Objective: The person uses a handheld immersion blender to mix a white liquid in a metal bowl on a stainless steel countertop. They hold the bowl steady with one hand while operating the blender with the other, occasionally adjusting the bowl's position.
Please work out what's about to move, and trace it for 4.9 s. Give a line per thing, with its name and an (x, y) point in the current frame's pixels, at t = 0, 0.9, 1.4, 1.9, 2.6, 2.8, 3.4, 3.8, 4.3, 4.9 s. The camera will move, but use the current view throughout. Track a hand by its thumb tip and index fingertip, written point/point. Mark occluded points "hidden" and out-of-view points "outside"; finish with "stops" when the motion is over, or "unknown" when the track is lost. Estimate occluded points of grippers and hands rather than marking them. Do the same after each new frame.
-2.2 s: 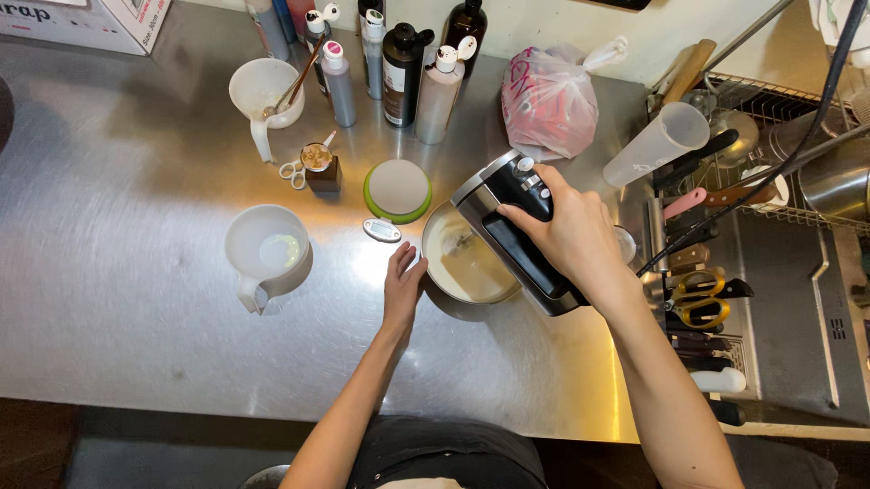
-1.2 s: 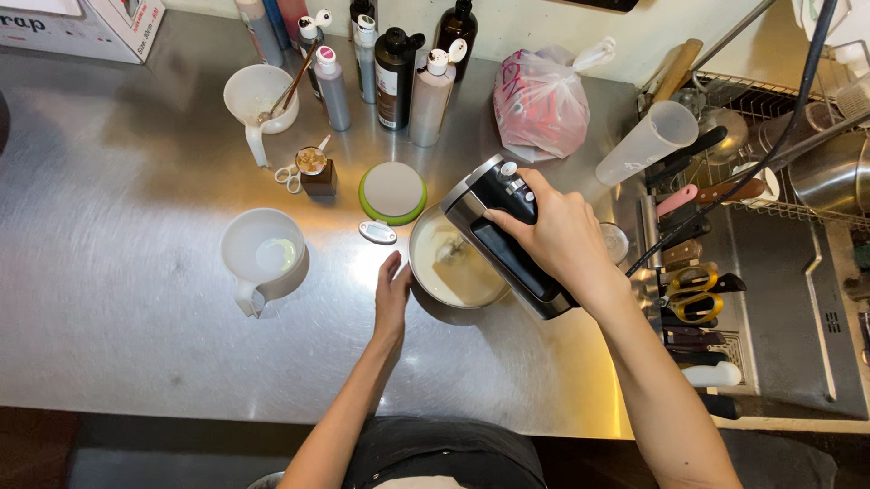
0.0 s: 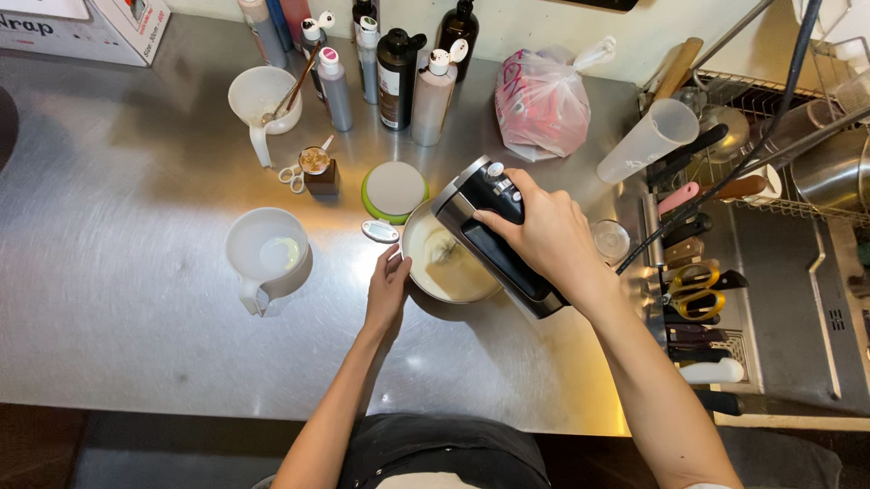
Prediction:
black and silver electric hand mixer: (500, 236) (507, 242) (505, 234) (514, 243) (516, 233) (513, 242) (519, 227) (511, 227) (497, 227) (500, 234)
metal mixing bowl: (453, 251) (453, 242) (463, 244) (468, 250) (468, 246) (468, 246) (470, 239) (467, 243) (460, 248) (457, 252)
left hand: (408, 260)/(400, 245) (414, 260)/(393, 236) (419, 257)/(416, 238) (436, 278)/(422, 246) (439, 278)/(421, 253) (428, 264)/(419, 244) (453, 280)/(426, 255) (426, 262)/(419, 246) (446, 288)/(415, 261) (411, 263)/(402, 252)
right hand: (479, 215)/(500, 174) (485, 216)/(511, 179) (487, 207)/(521, 168) (494, 218)/(522, 182) (497, 210)/(527, 176) (495, 216)/(524, 177) (505, 197)/(541, 168) (497, 201)/(528, 167) (482, 204)/(512, 167) (485, 213)/(512, 173)

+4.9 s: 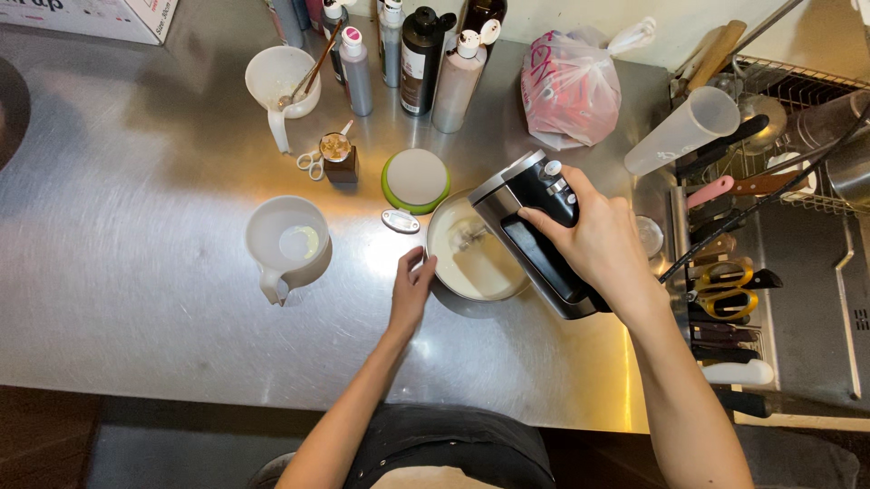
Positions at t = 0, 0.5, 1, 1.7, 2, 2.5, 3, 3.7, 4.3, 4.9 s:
black and silver electric hand mixer: (540, 234) (538, 234) (535, 233) (543, 241) (549, 240) (536, 238) (533, 239) (531, 244) (549, 249) (565, 242)
left hand: (433, 257)/(422, 245) (437, 263)/(432, 237) (450, 288)/(431, 266) (439, 240)/(443, 228) (436, 261)/(431, 251) (453, 284)/(433, 251) (450, 282)/(435, 248) (440, 286)/(430, 267) (449, 274)/(439, 249) (457, 270)/(446, 247)
right hand: (525, 211)/(554, 169) (522, 210)/(550, 169) (519, 211)/(548, 170) (527, 218)/(555, 175) (533, 216)/(568, 177) (521, 216)/(549, 176) (518, 217)/(544, 176) (519, 226)/(543, 184) (533, 224)/(564, 185) (552, 215)/(586, 181)

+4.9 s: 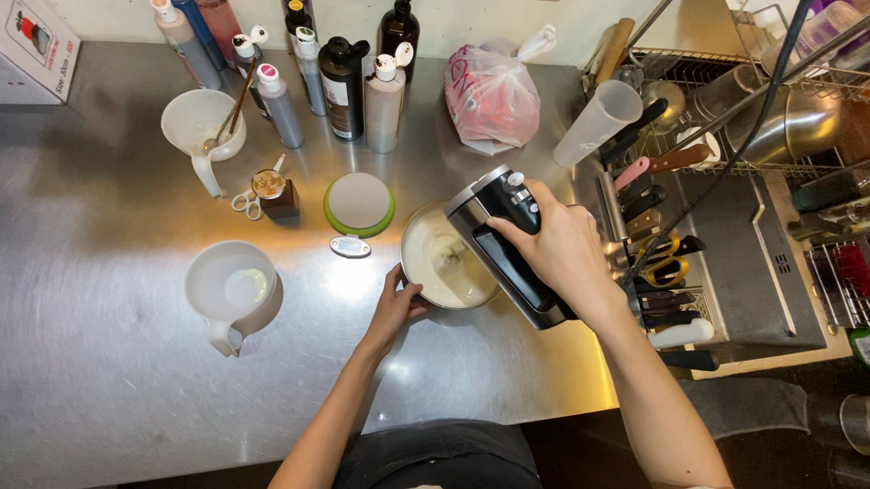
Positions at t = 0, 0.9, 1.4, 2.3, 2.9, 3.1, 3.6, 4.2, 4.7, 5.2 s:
black and silver electric hand mixer: (510, 246) (503, 250) (496, 244) (509, 238) (493, 238) (495, 238) (490, 237) stops
left hand: (417, 285)/(404, 263) (413, 283)/(402, 258) (419, 280)/(403, 255) (421, 280)/(405, 258) (432, 297)/(400, 270) (413, 282)/(398, 254) (430, 304)/(394, 280) (409, 289)/(390, 259) (395, 275)/(374, 257) (406, 269)/(397, 241)
right hand: (493, 223)/(519, 185) (485, 229)/(508, 189) (479, 223)/(505, 184) (493, 214)/(520, 181) (476, 217)/(504, 177) (478, 218)/(504, 179) (475, 218)/(501, 179) (467, 222)/(489, 183) (464, 225)/(485, 184) (468, 223)/(492, 184)

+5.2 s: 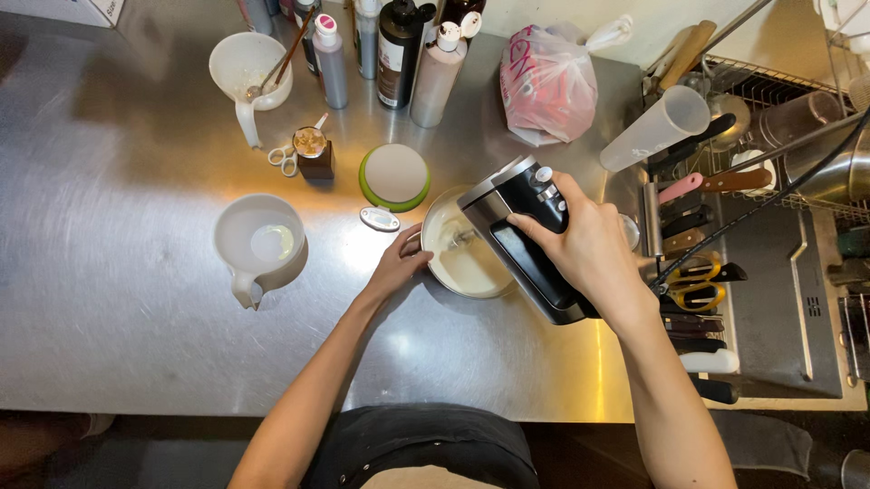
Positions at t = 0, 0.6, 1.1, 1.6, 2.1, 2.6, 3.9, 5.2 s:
black and silver electric hand mixer: (526, 238) (531, 234) (531, 238) (526, 238) (521, 240) (521, 245) (545, 246) (547, 238)
left hand: (430, 254)/(424, 224) (453, 289)/(418, 259) (422, 243)/(416, 226) (443, 293)/(414, 263) (423, 266)/(417, 237) (398, 221)/(410, 212) (443, 268)/(432, 232) (463, 286)/(431, 244)
right hand: (513, 217)/(544, 180) (517, 212)/(552, 176) (518, 216)/(554, 178) (513, 216)/(546, 178) (507, 219)/(535, 179) (507, 225)/(535, 185) (530, 220)/(565, 193) (534, 210)/(569, 182)

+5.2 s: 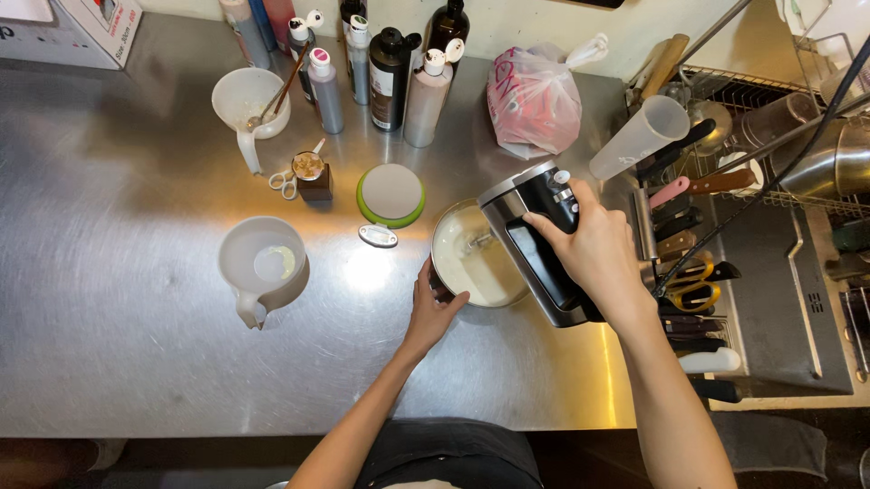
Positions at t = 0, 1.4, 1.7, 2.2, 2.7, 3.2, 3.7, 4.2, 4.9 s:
black and silver electric hand mixer: (542, 242) (521, 248) (521, 250) (517, 250) (515, 249) (512, 249) (511, 251) (505, 257) (503, 260)
metal mixing bowl: (481, 253) (469, 260) (469, 265) (467, 264) (464, 261) (461, 262) (459, 262) (456, 268) (450, 266)
left hand: (465, 294)/(433, 256) (429, 275)/(423, 254) (418, 251)/(423, 248) (447, 305)/(425, 282) (416, 266)/(417, 253) (407, 261)/(403, 254) (430, 299)/(411, 265) (406, 262)/(400, 245) (404, 281)/(389, 257)
right hand: (527, 215)/(560, 187) (507, 229)/(536, 190) (505, 229)/(536, 194) (504, 234)/(531, 197) (503, 233)/(529, 195) (499, 233)/(526, 193) (497, 236)/(524, 198) (492, 240)/(516, 201) (488, 244)/(513, 204)

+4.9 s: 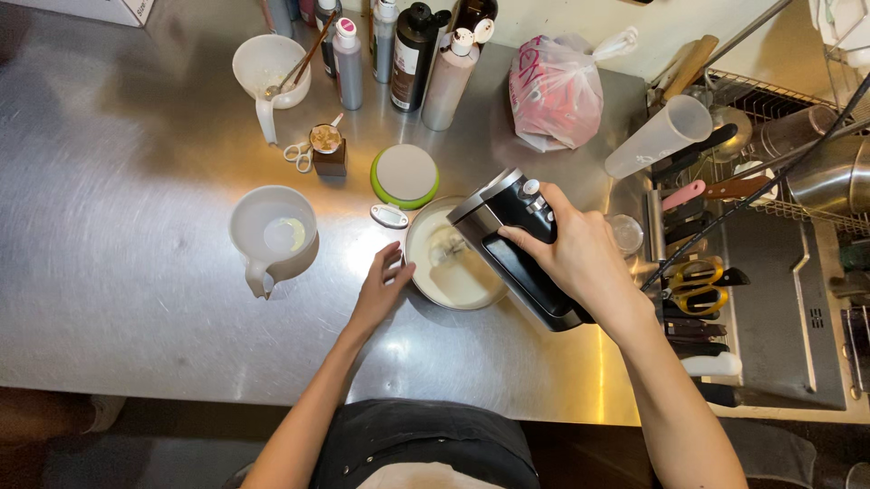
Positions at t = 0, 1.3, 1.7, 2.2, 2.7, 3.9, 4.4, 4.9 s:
black and silver electric hand mixer: (518, 249) (544, 234) (536, 241) (534, 239) (529, 239) (544, 252) (548, 237) (543, 246)
metal mixing bowl: (458, 254) (487, 248) (481, 252) (474, 249) (468, 249) (476, 246) stops
left hand: (412, 266)/(397, 241) (438, 239)/(428, 222) (452, 281)/(431, 249) (440, 258)/(428, 238) (425, 253)/(411, 229) (428, 251)/(414, 228) (440, 274)/(423, 243) (444, 261)/(422, 237)
right hand: (504, 231)/(533, 193) (529, 208)/(565, 179) (522, 218)/(554, 186) (521, 216)/(553, 182) (515, 217)/(546, 184) (530, 226)/(559, 191) (535, 210)/(565, 179) (531, 218)/(563, 183)

